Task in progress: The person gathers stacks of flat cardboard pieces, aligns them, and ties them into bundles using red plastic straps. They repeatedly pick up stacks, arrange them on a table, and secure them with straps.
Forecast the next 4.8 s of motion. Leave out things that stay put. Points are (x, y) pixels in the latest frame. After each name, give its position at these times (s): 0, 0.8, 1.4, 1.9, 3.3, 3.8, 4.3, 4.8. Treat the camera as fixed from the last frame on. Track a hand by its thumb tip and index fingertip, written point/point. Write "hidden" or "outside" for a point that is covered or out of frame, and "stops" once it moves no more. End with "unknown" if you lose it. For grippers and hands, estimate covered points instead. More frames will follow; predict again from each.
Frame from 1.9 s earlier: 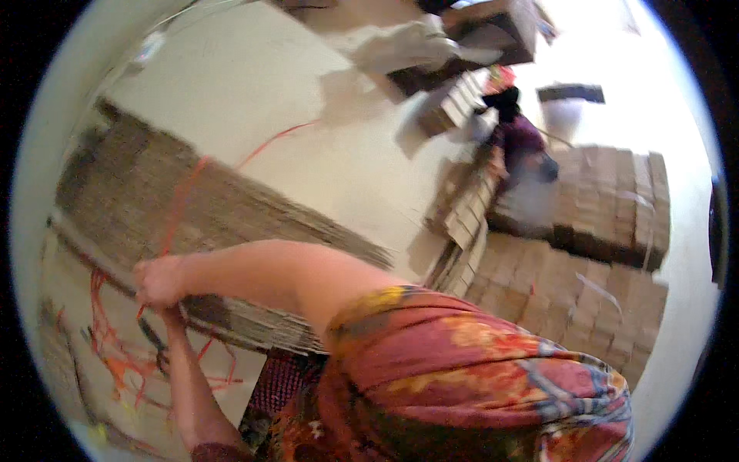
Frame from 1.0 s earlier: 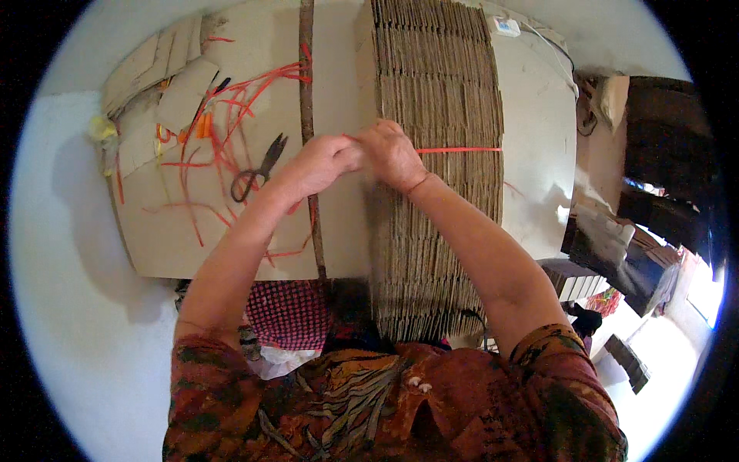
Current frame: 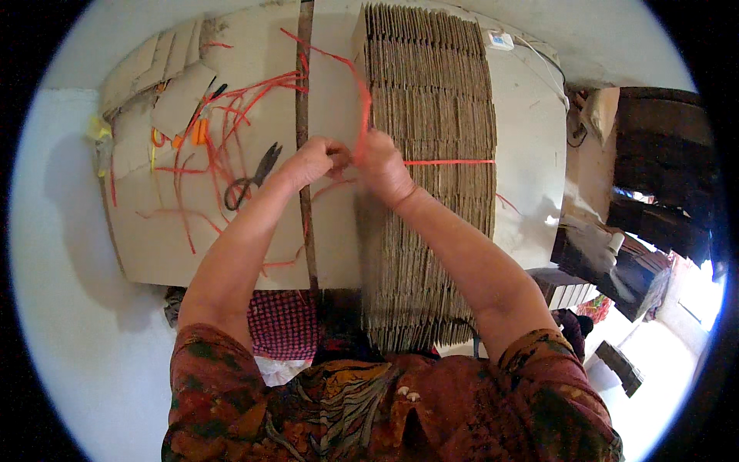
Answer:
red plastic strap: (367, 133) (389, 127) (395, 122) (422, 122) (364, 153) (370, 156) (365, 152) (378, 156)
left hand: (347, 157)/(350, 159) (352, 136)/(355, 144) (352, 123)/(350, 134) (359, 126)/(358, 138) (358, 144)/(362, 143) (366, 155)/(368, 151) (354, 151)/(358, 150) (349, 145)/(345, 141)
right hand: (362, 162)/(359, 158) (387, 130)/(384, 148) (391, 123)/(388, 143) (424, 120)/(417, 138) (370, 157)/(365, 152) (370, 154)/(372, 150) (379, 158)/(379, 157) (379, 174)/(382, 176)

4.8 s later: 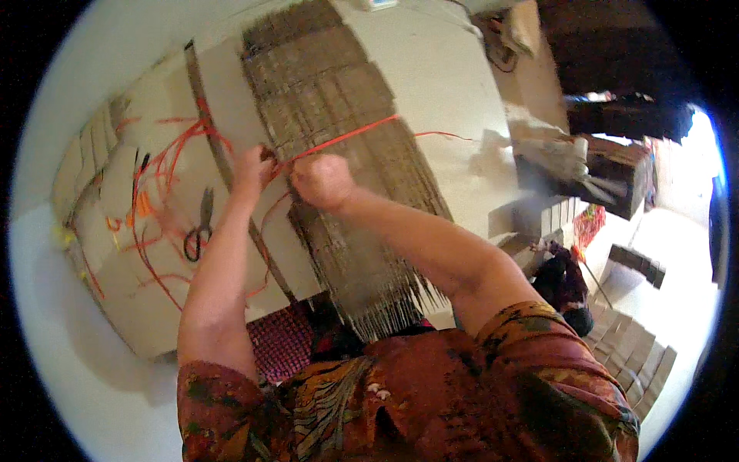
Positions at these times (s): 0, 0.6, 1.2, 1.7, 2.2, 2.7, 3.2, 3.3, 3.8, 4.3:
red plastic strap: (296, 158) (294, 126) stops
red plastic strap: (434, 133) (434, 133) (434, 133) (434, 133) (423, 142) (454, 173) (413, 167) (388, 170) (300, 239) (288, 217)
left hand: (268, 159)/(263, 157) (245, 190)/(233, 181) (400, 196)/(406, 171) (413, 211)/(410, 204) (414, 218)/(414, 214) (415, 216)/(410, 216) (421, 216)/(424, 203) (407, 216)/(411, 202) (306, 227)/(299, 219) (290, 195)/(285, 191)
right hand: (296, 176)/(300, 176) (421, 181)/(429, 176) (417, 235)/(412, 234) (472, 226)/(472, 225) (400, 141)/(401, 145) (433, 173)/(430, 176) (411, 182)/(408, 183) (400, 182)/(396, 181) (329, 235)/(317, 233) (300, 230)/(287, 229)

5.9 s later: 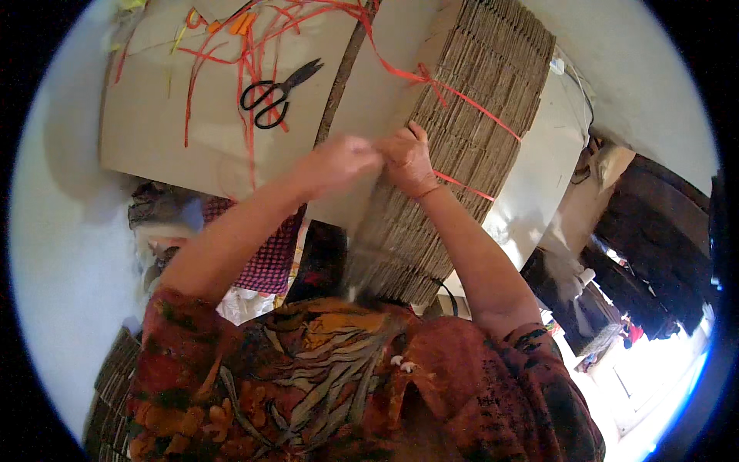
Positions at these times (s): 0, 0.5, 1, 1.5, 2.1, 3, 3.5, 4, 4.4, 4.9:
red plastic strap: (393, 159) (390, 145) (378, 145) (405, 148) (416, 143) (397, 145) (389, 142) (392, 147) stops
left hand: (376, 155)/(374, 163) (374, 140)/(383, 137) (378, 143)/(378, 141) (371, 128)/(375, 140) (387, 120)/(385, 128) (392, 139)/(390, 145) (367, 127)/(373, 142) (386, 138)/(389, 142) (394, 151)/(396, 149) (390, 149)/(394, 148)
right hand: (385, 156)/(376, 146) (383, 157)/(378, 150) (386, 150)/(384, 145) (395, 154)/(400, 154) (414, 141)/(411, 156) (398, 155)/(397, 143) (394, 146)/(397, 145) (390, 155)/(389, 154) (394, 153)/(395, 145) (399, 154)/(404, 151)

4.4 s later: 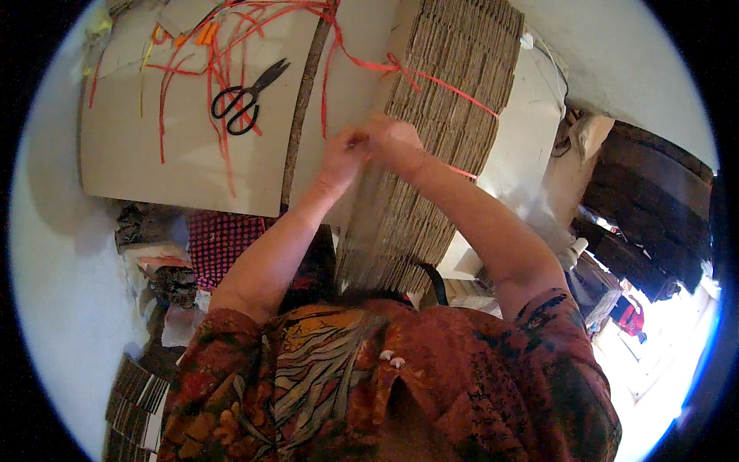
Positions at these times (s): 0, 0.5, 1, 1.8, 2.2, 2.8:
red plastic strap: (367, 141) (369, 139) (386, 149) (384, 149) (384, 149) (360, 144)
black scissors: (252, 92) (252, 92) (252, 92) (256, 100) (406, 175) (374, 154)
left hand: (369, 141)/(371, 138) (365, 139)/(368, 137) (364, 136)/(361, 133) (247, 134)/(246, 129) (355, 201)/(355, 179) (341, 146)/(342, 142)
right hand: (370, 143)/(369, 135) (374, 144)/(379, 139) (384, 160)/(391, 163) (343, 181)/(345, 168) (380, 193)/(381, 175) (369, 151)/(356, 174)

